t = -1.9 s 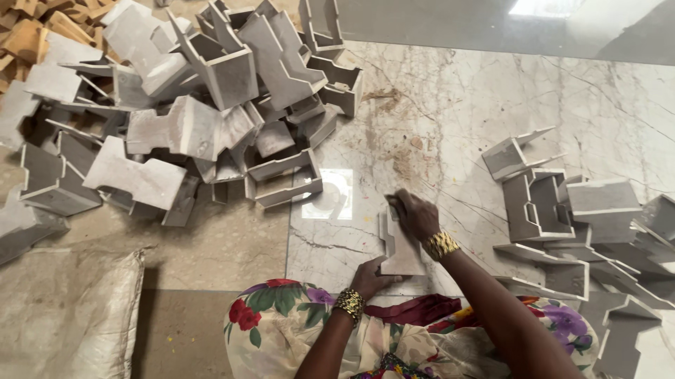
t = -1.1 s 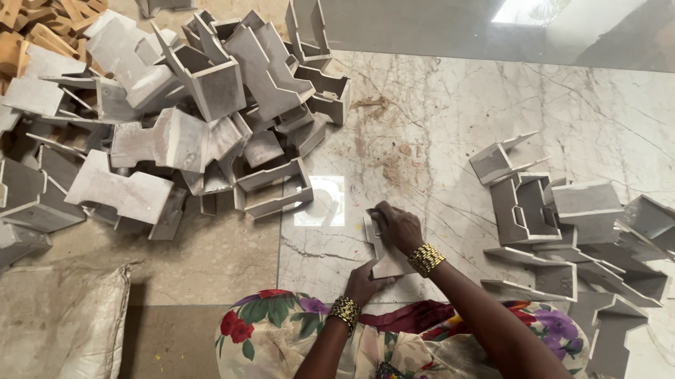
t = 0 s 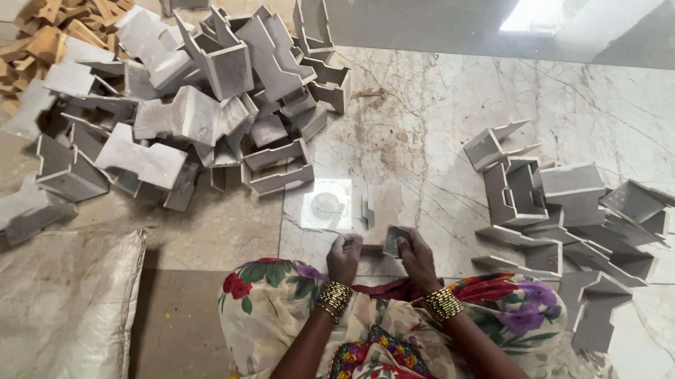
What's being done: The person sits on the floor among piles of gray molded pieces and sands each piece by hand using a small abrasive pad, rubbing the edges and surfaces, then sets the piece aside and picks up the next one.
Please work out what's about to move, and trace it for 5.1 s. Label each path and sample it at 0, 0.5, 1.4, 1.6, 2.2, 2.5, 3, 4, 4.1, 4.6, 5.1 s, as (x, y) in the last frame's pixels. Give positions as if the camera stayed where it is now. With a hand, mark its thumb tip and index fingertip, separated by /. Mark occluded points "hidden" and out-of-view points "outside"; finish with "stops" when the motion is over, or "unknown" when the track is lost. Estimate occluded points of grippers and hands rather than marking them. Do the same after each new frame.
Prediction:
gray U-shaped molded piece: (382, 215) (381, 218) (385, 219) (382, 234) (390, 222) (382, 229) (397, 235) (402, 232) (401, 233) (409, 217) (422, 212)
small abrasive pad: (394, 241) (336, 240) (378, 213) (380, 206) (381, 217) (377, 236) (388, 220) hidden hidden (354, 189) hidden
left hand: (362, 239)/(359, 237) (336, 236)/(335, 239) (372, 226)/(379, 213) (383, 227)/(389, 206) (382, 231)/(381, 210) (364, 239)/(373, 224) (391, 223)/(391, 222) (389, 231)/(389, 230) (405, 236)/(404, 233) (346, 194)/(344, 188) (419, 259)/(419, 250)
right hand: (399, 238)/(398, 231) (388, 255)/(404, 234) (384, 256)/(381, 254) (378, 263)/(379, 259) (387, 255)/(388, 254) (391, 252)/(388, 246) (432, 227)/(418, 230) (434, 230)/(421, 236) (433, 231)/(418, 234) (456, 229)/(425, 221) (465, 228)/(440, 219)

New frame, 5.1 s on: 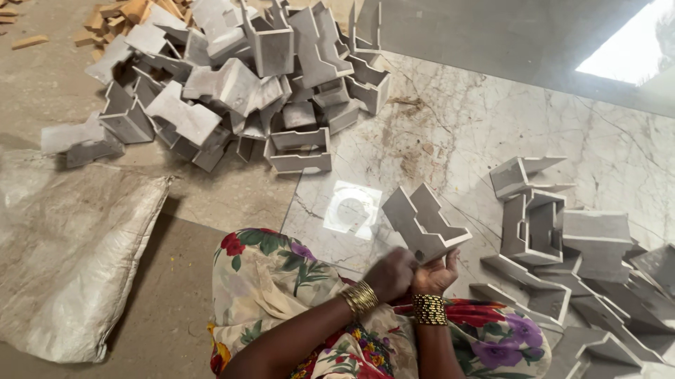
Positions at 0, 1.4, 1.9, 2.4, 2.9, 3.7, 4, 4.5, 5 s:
gray U-shaped molded piece: (425, 224) (395, 234) (373, 218) (372, 220) (377, 221) (376, 230) (378, 233) (377, 230) (379, 226)
small abrasive pad: hidden (383, 211) (349, 215) (394, 218) (383, 199) (415, 247) (420, 232) (397, 214) (375, 237)
left hand: (406, 265)/(408, 257) (372, 222)/(377, 211) (345, 213)/(345, 205) (358, 221)/(351, 209) (364, 244)/(364, 233) (377, 266)/(377, 247) (353, 223)/(348, 222) (369, 246)/(364, 219) (368, 257)/(361, 215)
right hand: (462, 249)/(440, 235) (396, 245)/(393, 246) (377, 251)/(378, 242) (400, 226)/(400, 224) (386, 204)/(383, 193) (422, 256)/(419, 250) (424, 237)/(423, 226) (407, 220)/(406, 214) (365, 238)/(363, 232)

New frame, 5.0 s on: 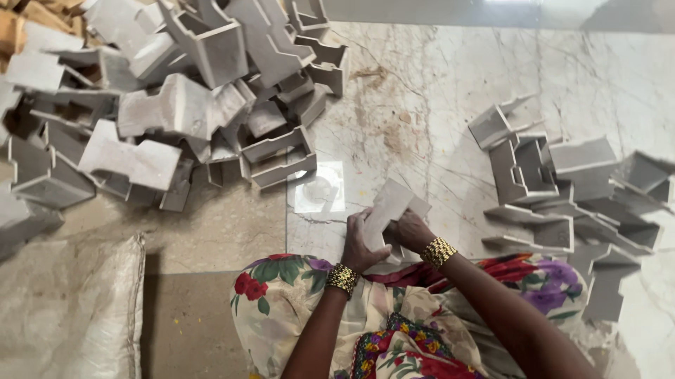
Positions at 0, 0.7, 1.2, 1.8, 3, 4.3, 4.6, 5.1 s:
gray U-shaped molded piece: (391, 214) (377, 223) (373, 231) (371, 234) (369, 209) (357, 209) stops
small abrasive pad: (391, 226) (400, 210) (365, 221) (380, 192) (367, 230) (393, 248) (403, 232) (386, 231)
left hand: (390, 248)/(369, 208) (363, 231)/(348, 210) (354, 237)/(356, 215) (351, 228)/(363, 218) (365, 227)/(352, 212) (355, 210)/(345, 218) (379, 228)/(378, 224) (373, 225)/(374, 213)
right hand: (382, 231)/(376, 225) (405, 217)/(406, 200) (363, 218)/(362, 226) (379, 196)/(380, 180) (372, 235)/(372, 225) (407, 232)/(411, 234) (416, 223)/(412, 220) (399, 237)/(393, 221)

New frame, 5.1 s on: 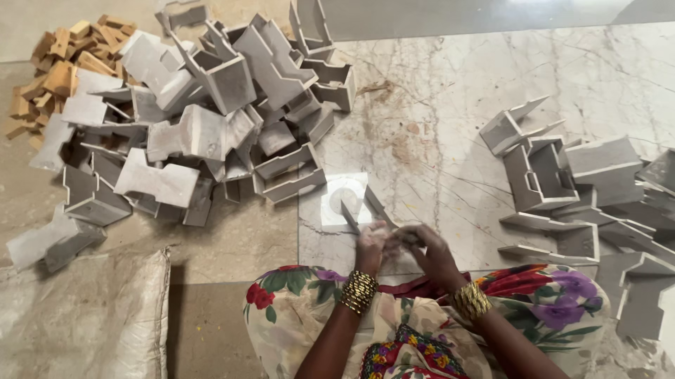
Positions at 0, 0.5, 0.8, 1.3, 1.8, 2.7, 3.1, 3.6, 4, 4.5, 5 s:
gray U-shaped molded piece: (367, 214) (375, 205) (323, 149) (276, 158) stops
gray U-shaped molded piece: (603, 168) (603, 168) (603, 168) (603, 168) (603, 168) (470, 216) (410, 201) (386, 210) (391, 214) (398, 210) (396, 208)
small abrasive pad: (394, 240) (392, 210) (340, 162) (315, 146) (501, 182) (518, 218) (410, 234) (424, 227) (422, 208) (397, 230) (429, 227)
left hand: (383, 235)/(384, 223) (344, 230)/(355, 226) (359, 226)/(368, 227) (360, 224)/(365, 226) (357, 237)/(359, 234) (436, 188)/(472, 197) (382, 203)/(405, 194) (372, 214)/(389, 214) (386, 221)/(398, 218) (379, 222)/(394, 218) (373, 214)/(387, 209)
right hand: (406, 246)/(400, 230) (388, 206)/(385, 206) (339, 162)/(336, 162) (306, 140)/(309, 137) (508, 185)/(503, 158) (522, 223)/(516, 213) (424, 244)/(415, 231) (422, 226)/(418, 216) (422, 215)/(419, 211) (415, 220)/(410, 219) (434, 222)/(422, 221)

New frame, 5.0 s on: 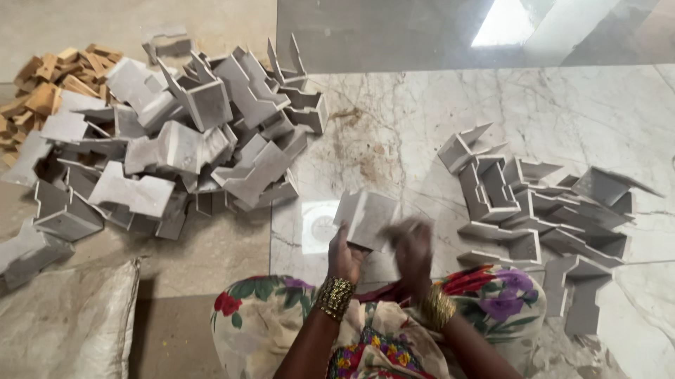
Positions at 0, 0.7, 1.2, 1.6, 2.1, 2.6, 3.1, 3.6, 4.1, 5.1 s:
gray U-shaped molded piece: (365, 219) (367, 221) (356, 217) (352, 215) (358, 224) (367, 233) (363, 221) (349, 210) (363, 224) (363, 222)
small abrasive pad: (392, 232) (413, 237) (386, 238) (374, 245) (381, 218) (386, 200) (384, 210) (383, 239) (406, 209) (403, 238)
left hand: (343, 223)/(356, 219) (352, 230)/(377, 222) (323, 224)/(375, 207) (331, 223)/(361, 210) (360, 237)/(349, 220) (356, 232)/(375, 222) (347, 225)/(355, 216) (322, 211)/(363, 200) (388, 246)/(391, 232) (384, 245)/(389, 234)
right hand: (397, 227)/(386, 227) (409, 243)/(402, 233) (390, 237)/(394, 232) (381, 237)/(381, 235) (386, 216)/(387, 210) (383, 200)/(381, 193) (386, 207)/(385, 202) (386, 238)/(384, 233) (406, 208)/(400, 206) (406, 231)/(402, 227)

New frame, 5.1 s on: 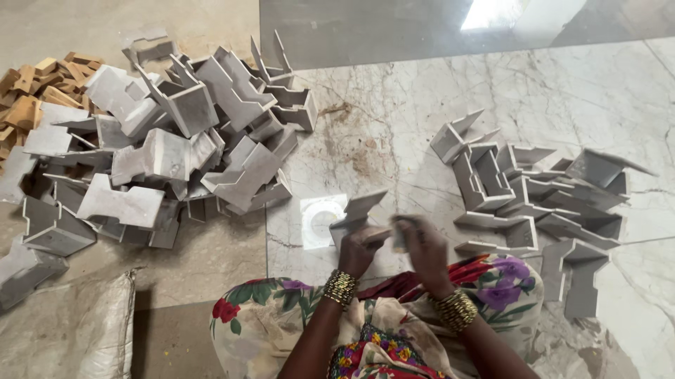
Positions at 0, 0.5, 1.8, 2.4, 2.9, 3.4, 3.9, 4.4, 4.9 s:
gray U-shaped molded piece: (359, 219) (354, 238) (375, 250) (362, 256) (378, 254) (376, 248) (385, 249) (374, 247) (379, 248)
small abrasive pad: (400, 234) (411, 229) (365, 259) (360, 238) (383, 244) (389, 249) (398, 212) (421, 218) (397, 217)
left hand: (381, 241)/(386, 230) (335, 259)/(346, 243) (329, 243)/(369, 241) (338, 242)/(364, 236) (362, 247)/(374, 246) (347, 240)/(383, 243) (371, 240)/(392, 241) (355, 234)/(394, 247) (358, 231)/(391, 237)
right hand: (402, 227)/(398, 223) (414, 231)/(414, 223) (366, 259)/(368, 253) (356, 238)/(356, 238) (378, 243)/(381, 240) (383, 251)/(386, 250) (395, 209)/(397, 206) (420, 209)/(425, 209) (400, 217)/(399, 212)

